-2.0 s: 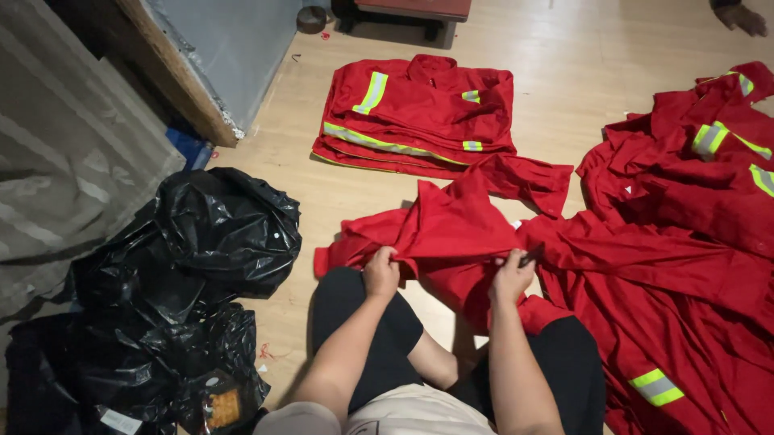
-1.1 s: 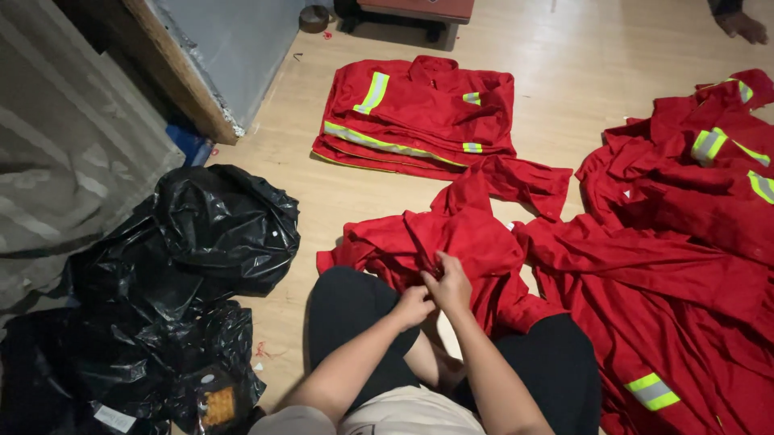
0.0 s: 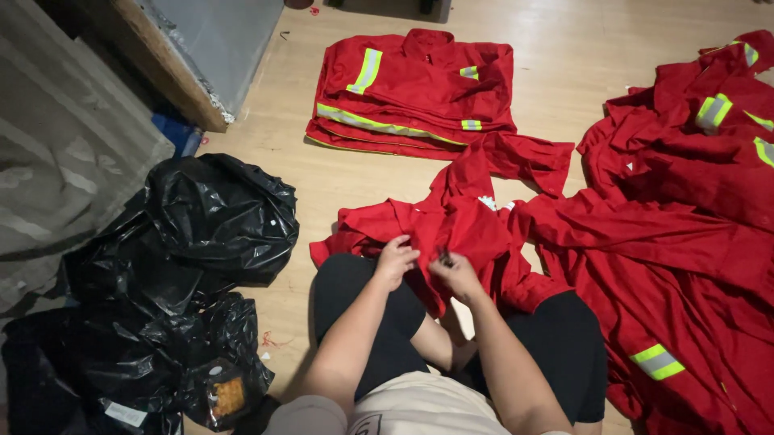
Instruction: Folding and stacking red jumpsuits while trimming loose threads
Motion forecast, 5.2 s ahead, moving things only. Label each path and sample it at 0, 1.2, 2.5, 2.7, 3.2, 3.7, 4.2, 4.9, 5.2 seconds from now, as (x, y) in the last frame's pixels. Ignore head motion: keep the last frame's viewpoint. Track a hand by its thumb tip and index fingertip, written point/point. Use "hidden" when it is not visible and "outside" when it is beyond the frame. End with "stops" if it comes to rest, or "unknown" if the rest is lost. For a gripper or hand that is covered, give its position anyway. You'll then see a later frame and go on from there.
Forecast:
small black thread snips: (445, 257) (477, 243) (451, 235) (492, 236) (446, 240) (472, 237) (519, 235) (446, 244) (438, 248)
left hand: (422, 251)/(409, 235) (419, 254)/(395, 226) (391, 241)/(368, 219) (378, 237)/(359, 215) (403, 244)/(377, 215) (402, 247)/(381, 216) (380, 234)/(345, 217) (397, 252)/(395, 247) (394, 253)/(393, 248)
right hand: (426, 263)/(433, 266) (459, 239)/(465, 236) (434, 242)/(439, 239) (472, 234)/(481, 235) (424, 248)/(432, 243) (448, 238)/(456, 238) (497, 226)/(505, 225) (427, 248)/(430, 242) (420, 252)/(423, 244)

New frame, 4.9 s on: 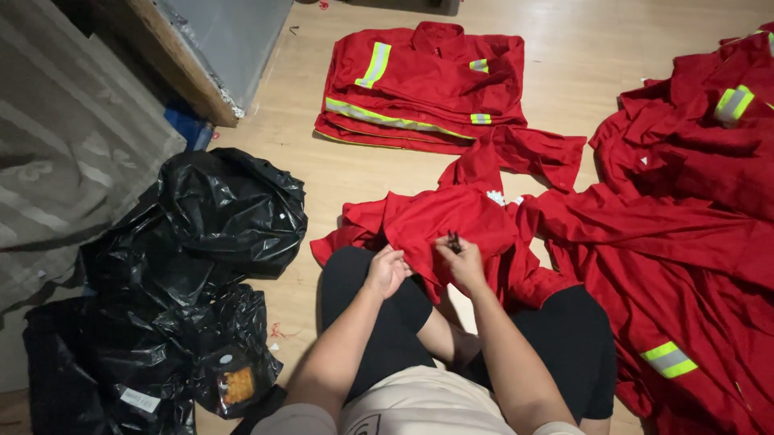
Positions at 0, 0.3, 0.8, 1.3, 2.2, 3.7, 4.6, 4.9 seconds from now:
small black thread snips: (453, 243) (446, 246) (454, 243) (431, 249) (450, 240) (525, 228) (458, 231) (467, 229)
left hand: (405, 251)/(403, 245) (401, 251)/(400, 246) (395, 239)/(397, 228) (386, 229)/(387, 218) (413, 216)/(406, 218) (373, 213)/(366, 214) (388, 237)/(366, 218) (381, 237)/(361, 218)
right hand: (435, 247)/(438, 240) (428, 251)/(431, 242) (435, 252)/(440, 245) (413, 258)/(420, 255) (435, 243)/(435, 243) (509, 223)/(515, 221) (444, 233)/(444, 235) (453, 233)/(453, 232)

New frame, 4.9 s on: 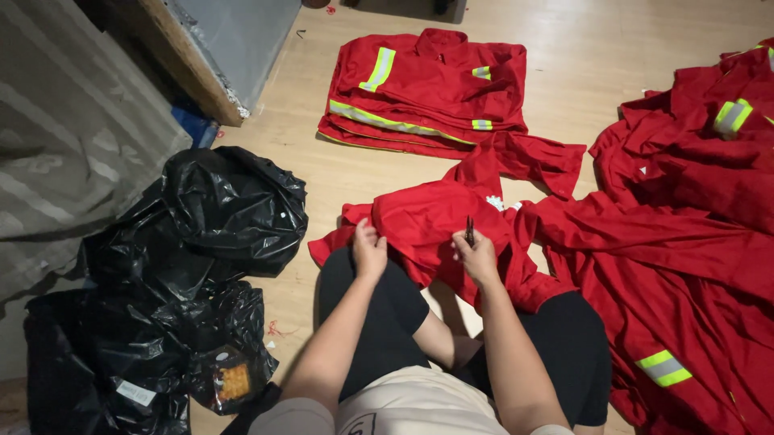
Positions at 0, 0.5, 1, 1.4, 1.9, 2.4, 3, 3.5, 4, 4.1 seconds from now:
small black thread snips: (469, 232) (473, 231) (414, 256) (397, 256) (393, 256) (396, 251) (393, 252) (389, 252) (384, 252) (382, 253)
left hand: (384, 239)/(365, 219) (417, 246)/(414, 245) (390, 241)/(385, 242) (384, 237)/(380, 237) (382, 238)/(379, 241) (372, 231)/(374, 234) stops
right hand: (456, 236)/(456, 235) (453, 236)/(455, 231) (410, 261)/(412, 250) (398, 264)/(403, 252) (393, 263)/(396, 254) (397, 259)/(399, 250) (394, 256)/(394, 249) (390, 260)/(392, 250) (383, 260)/(386, 251) (383, 262)/(386, 252)

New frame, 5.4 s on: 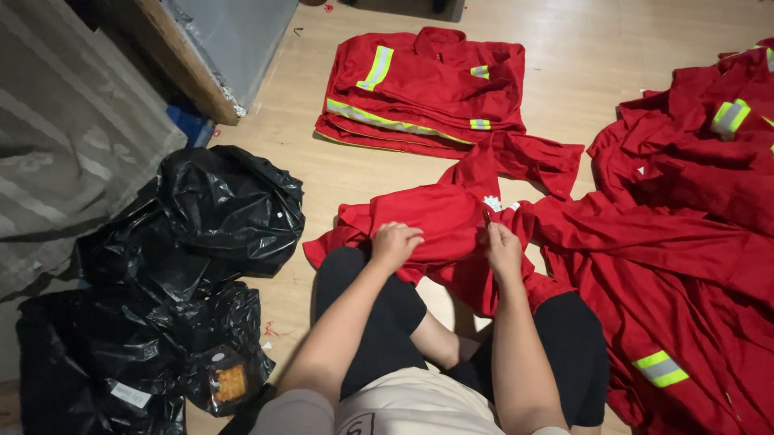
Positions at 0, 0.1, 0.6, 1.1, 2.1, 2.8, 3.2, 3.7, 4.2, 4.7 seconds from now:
red jumpsuit with reflective stripes: (450, 225) (449, 224) (452, 224) (447, 226) (442, 226) (414, 218) (417, 212) (474, 201) (461, 202) (458, 200)
small black thread snips: (489, 221) (487, 221) (492, 220) (444, 242) (441, 260) (438, 229) (468, 223) (636, 231) (513, 233) (526, 232)
left hand: (422, 239)/(422, 232) (433, 246)/(434, 235) (473, 262)/(472, 259) (336, 221)/(334, 220) (385, 200)/(386, 205) (414, 220)/(403, 200) (443, 223)/(444, 203) (589, 207)/(601, 186) (502, 241)/(508, 230) (498, 221)/(498, 221)
right hand: (494, 223)/(486, 224) (495, 223)/(486, 224) (496, 226)/(491, 224) (433, 246)/(437, 237) (433, 266)/(436, 257) (423, 223)/(426, 220) (454, 221)/(453, 222) (622, 214)/(611, 217) (510, 233)/(510, 228) (518, 237)/(522, 226)

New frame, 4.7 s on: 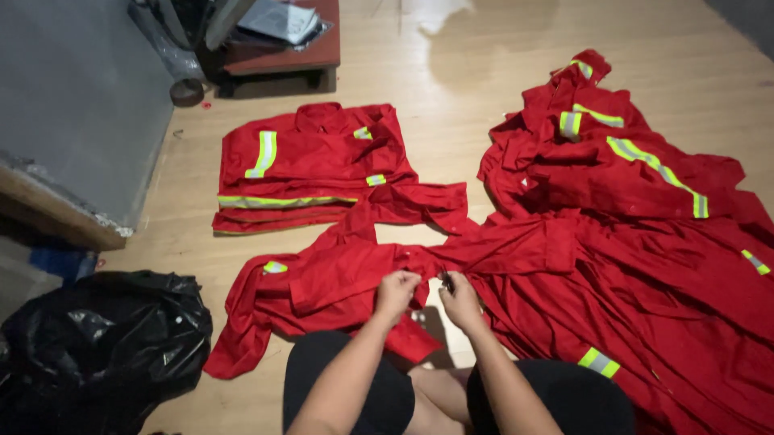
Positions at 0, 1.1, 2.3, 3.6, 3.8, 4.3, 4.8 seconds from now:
small black thread snips: (446, 282) (425, 279) (433, 300) (479, 274) (469, 279) (443, 296) (441, 289)
left hand: (419, 278)/(419, 277) (416, 272)/(413, 273) (399, 269)/(409, 280) (340, 258)/(340, 255) (405, 270)/(402, 274) (415, 288)/(403, 273) (419, 303)/(415, 295)
right hand: (440, 289)/(441, 276) (430, 289)/(432, 272) (425, 302)/(424, 295) (471, 280)/(467, 276) (466, 285)/(462, 271) (431, 299)/(429, 298) (431, 290)/(427, 286)

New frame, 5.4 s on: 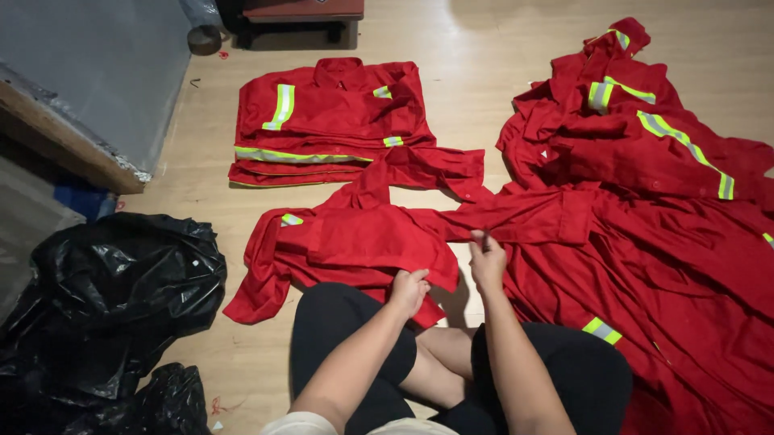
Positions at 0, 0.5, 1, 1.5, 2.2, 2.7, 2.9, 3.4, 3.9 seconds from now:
red jumpsuit with reflective stripes: (381, 239) (383, 242) (385, 247) (385, 248) (392, 250) (396, 249) (393, 248) (373, 246) (383, 243)
small black thread snips: (485, 240) (458, 254) (451, 257) (480, 245) (483, 243) (485, 242) (488, 244) (436, 273) (457, 258)
left hand: (431, 269)/(422, 267) (427, 264)/(419, 266) (448, 284)/(445, 280) (443, 289)/(442, 286) (451, 291)/(452, 293) (366, 248)/(332, 233) (344, 235)/(324, 229) (419, 250)/(433, 241) (386, 235)/(389, 226)
right hand: (472, 244)/(473, 233) (445, 252)/(445, 245) (432, 266)/(441, 251) (469, 245)/(466, 252) (469, 245)/(471, 248) (474, 239)/(476, 241) (477, 239)/(479, 241) (435, 276)/(429, 268) (446, 257)/(445, 262)

